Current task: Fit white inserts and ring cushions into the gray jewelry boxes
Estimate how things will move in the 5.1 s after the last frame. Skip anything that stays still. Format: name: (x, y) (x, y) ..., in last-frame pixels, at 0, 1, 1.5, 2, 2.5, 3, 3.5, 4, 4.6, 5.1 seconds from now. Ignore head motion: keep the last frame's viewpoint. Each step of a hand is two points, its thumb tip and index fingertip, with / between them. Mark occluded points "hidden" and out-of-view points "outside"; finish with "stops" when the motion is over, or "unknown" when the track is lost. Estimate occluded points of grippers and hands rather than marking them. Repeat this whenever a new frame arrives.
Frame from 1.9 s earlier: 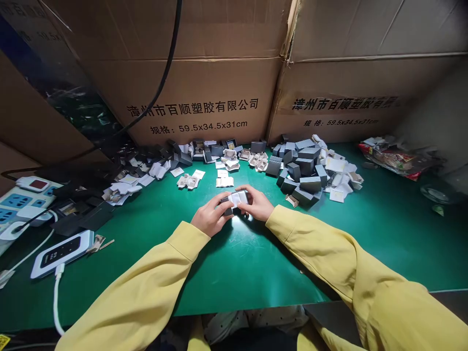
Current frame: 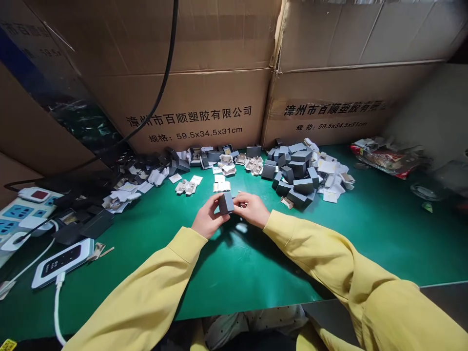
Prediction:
gray jewelry box: (226, 203) (239, 177) (304, 125) hidden hidden hidden hidden hidden hidden hidden
gray jewelry box: hidden hidden hidden hidden hidden (151, 203) (187, 199) (214, 192) (210, 183) (187, 183)
left hand: (230, 215)/(225, 194) (242, 189)/(232, 167) (301, 134)/(302, 112) (254, 163)/(259, 153) (138, 207)/(133, 194) (156, 201)/(161, 192) (189, 203)/(179, 187) (212, 197)/(200, 179) (203, 180)/(210, 175) (178, 180)/(188, 174)
right hand: (229, 206)/(229, 209) (247, 185)/(241, 177) (314, 129)/(308, 123) (320, 122)/(312, 120) (219, 209)/(217, 212) (220, 206)/(218, 210) (220, 201)/(217, 206) (220, 201)/(218, 194) (220, 205)/(211, 192) (218, 182)/(216, 181)

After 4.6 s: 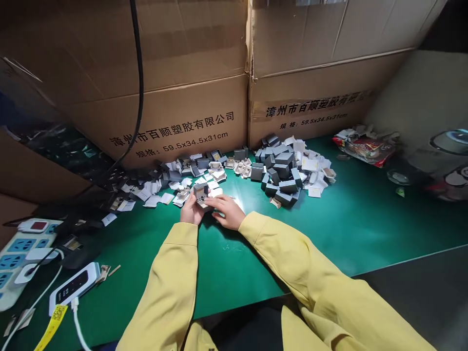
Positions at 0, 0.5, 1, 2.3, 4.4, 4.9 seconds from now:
gray jewelry box: (203, 196) (181, 197) (164, 202) (179, 204) (231, 203) (231, 203)
left hand: (196, 193)/(202, 188) (171, 195)/(181, 188) (158, 204)/(164, 196) (176, 199)/(185, 194) (227, 205)/(226, 197) (229, 204)/(226, 198)
right hand: (214, 215)/(204, 205) (210, 192)/(208, 191) (202, 193)/(202, 190) (210, 191)/(207, 190) unknown

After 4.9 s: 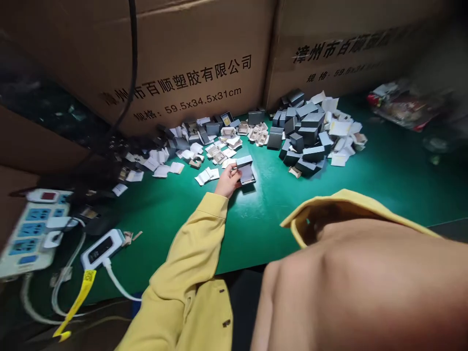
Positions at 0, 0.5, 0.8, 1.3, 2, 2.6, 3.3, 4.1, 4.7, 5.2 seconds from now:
gray jewelry box: (246, 172) (230, 169) (224, 171) (231, 170) (233, 167) (233, 169) (230, 169) (177, 168) (200, 167) (219, 174)
white ring cushion: hidden hidden hidden hidden hidden hidden hidden hidden (220, 172) (232, 167)
left hand: (244, 172)/(240, 166) (227, 170)/(225, 163) (222, 168)/(218, 163) (228, 167)/(226, 166) stops

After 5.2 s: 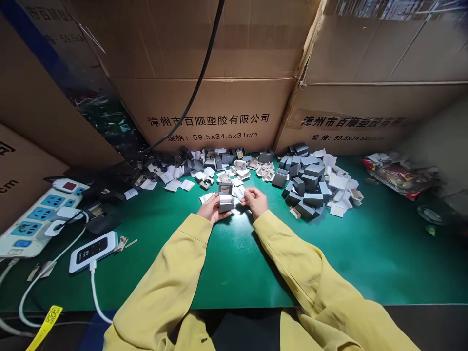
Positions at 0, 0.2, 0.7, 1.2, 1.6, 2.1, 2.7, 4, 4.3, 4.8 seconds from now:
gray jewelry box: (226, 198) (228, 198) (233, 202) (233, 202) (236, 203) (235, 204) (237, 205) (228, 199) stops
white ring cushion: (239, 194) (238, 193) (233, 200) (234, 202) (236, 204) (235, 206) (237, 207) (229, 202) (228, 203) hidden
left hand: (224, 196)/(226, 193) (224, 196)/(226, 193) (229, 198)/(229, 196) (230, 199)/(231, 197) (231, 201)/(232, 198) (231, 201)/(234, 197) (231, 203)/(235, 196) (226, 197)/(227, 192) stops
right hand: (244, 190)/(245, 191) (242, 192)/(243, 191) (240, 195)/(235, 194) (240, 194)/(237, 193) (240, 194)/(241, 192) (241, 194)/(239, 192) (241, 194)/(238, 192) (255, 185)/(255, 182) (256, 191)/(257, 186) (228, 219)/(226, 211)

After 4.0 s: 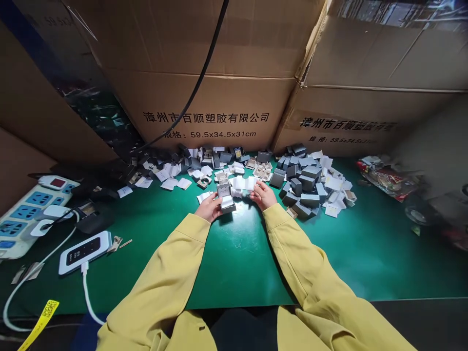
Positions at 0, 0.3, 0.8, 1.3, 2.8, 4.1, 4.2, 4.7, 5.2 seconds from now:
gray jewelry box: (226, 199) (225, 199) (228, 198) (228, 199) (226, 201) (225, 201) (228, 203) (228, 204) (228, 211)
white folded insert strip: (246, 184) (245, 193) (246, 193) (246, 193) (242, 193) (239, 200) (240, 201) (242, 195) (240, 196)
left hand: (224, 197)/(225, 191) (224, 197)/(225, 192) (227, 199)/(229, 194) (229, 199)/(229, 194) (223, 195)/(228, 194) (224, 195)/(232, 195) (226, 196)/(234, 197) (230, 201)/(225, 197) (229, 215)/(228, 191)
right hand: (253, 185)/(254, 182) (254, 191)/(255, 186) (226, 219)/(224, 210) (226, 218)/(226, 208) (247, 201)/(246, 191) (238, 211)/(237, 195) (237, 211)/(237, 195) (248, 204)/(247, 194) (243, 205)/(244, 195)

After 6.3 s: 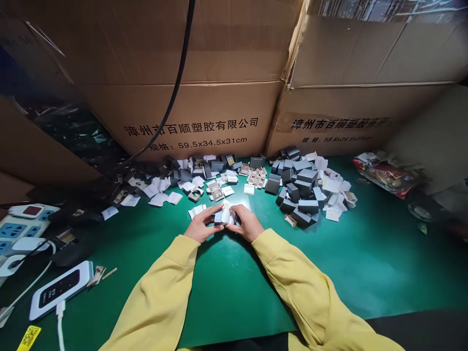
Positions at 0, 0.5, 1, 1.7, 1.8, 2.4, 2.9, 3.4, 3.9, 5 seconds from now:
white folded insert strip: (227, 212) (229, 216) (229, 217) (229, 218) (229, 219) (229, 222) (231, 220) (231, 223) hidden hidden
right hand: (227, 226)/(227, 211) (230, 230)/(228, 217) (233, 234)/(228, 224) (233, 238)/(230, 228) (233, 238)/(230, 229) (235, 232)/(229, 223) (225, 229)/(224, 217) (226, 229)/(224, 224) (224, 226)/(225, 224) (225, 231)/(225, 229)

